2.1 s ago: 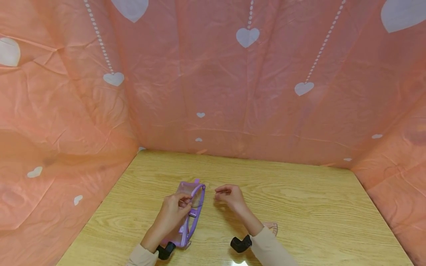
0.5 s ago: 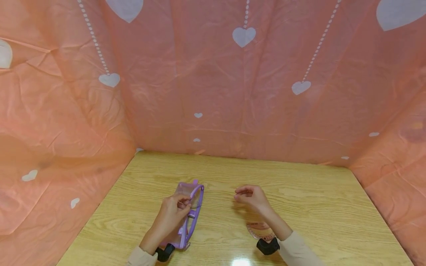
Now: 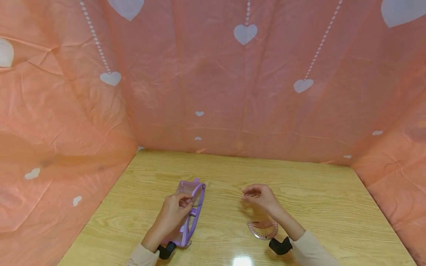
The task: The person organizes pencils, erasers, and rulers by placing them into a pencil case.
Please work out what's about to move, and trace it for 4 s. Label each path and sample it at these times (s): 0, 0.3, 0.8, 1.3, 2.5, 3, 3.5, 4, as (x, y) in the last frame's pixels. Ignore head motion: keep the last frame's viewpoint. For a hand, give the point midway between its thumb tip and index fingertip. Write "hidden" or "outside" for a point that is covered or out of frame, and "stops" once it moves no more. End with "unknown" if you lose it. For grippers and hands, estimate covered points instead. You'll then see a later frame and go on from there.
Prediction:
right hand: (241, 196) (246, 198) (254, 203) (258, 210) (263, 226) (263, 229) stops

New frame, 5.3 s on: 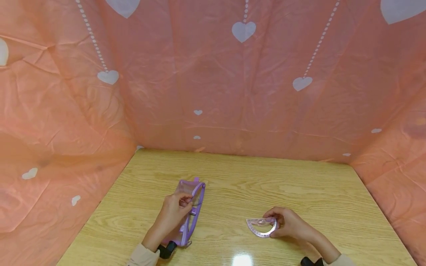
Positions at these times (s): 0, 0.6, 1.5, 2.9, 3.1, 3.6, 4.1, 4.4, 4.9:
clear pink protractor: (262, 226) (262, 227) (264, 227) (261, 225) (259, 224) (256, 222) (253, 218) (250, 215) (242, 213)
right hand: (264, 227) (267, 223) (270, 223) (267, 220) (265, 220) (262, 218) (259, 214) (256, 213) (249, 210)

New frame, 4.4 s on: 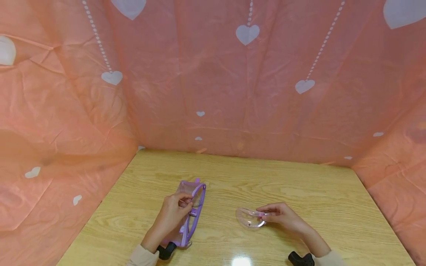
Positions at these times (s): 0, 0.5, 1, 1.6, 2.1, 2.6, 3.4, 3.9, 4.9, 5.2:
clear pink protractor: (251, 217) (244, 215) (237, 214) (229, 211) (224, 207) (219, 206) (212, 202) (209, 201) (205, 200) (204, 201)
right hand: (258, 215) (251, 211) (244, 210) (236, 206) (230, 204) (225, 201) (218, 198) (215, 197) (210, 198) (209, 201)

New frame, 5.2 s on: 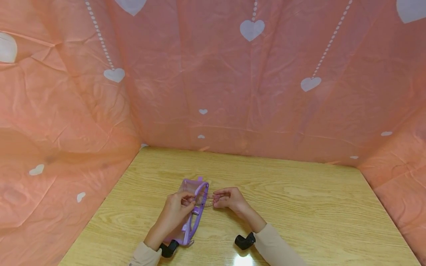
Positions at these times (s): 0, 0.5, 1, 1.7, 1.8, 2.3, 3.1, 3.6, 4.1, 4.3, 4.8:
clear pink protractor: (206, 199) (205, 200) (203, 199) (201, 197) (201, 197) (200, 197) (199, 197) stops
right hand: (212, 200) (209, 199) (207, 198) (205, 195) (205, 195) (205, 196) (204, 193) (203, 193) (202, 193) stops

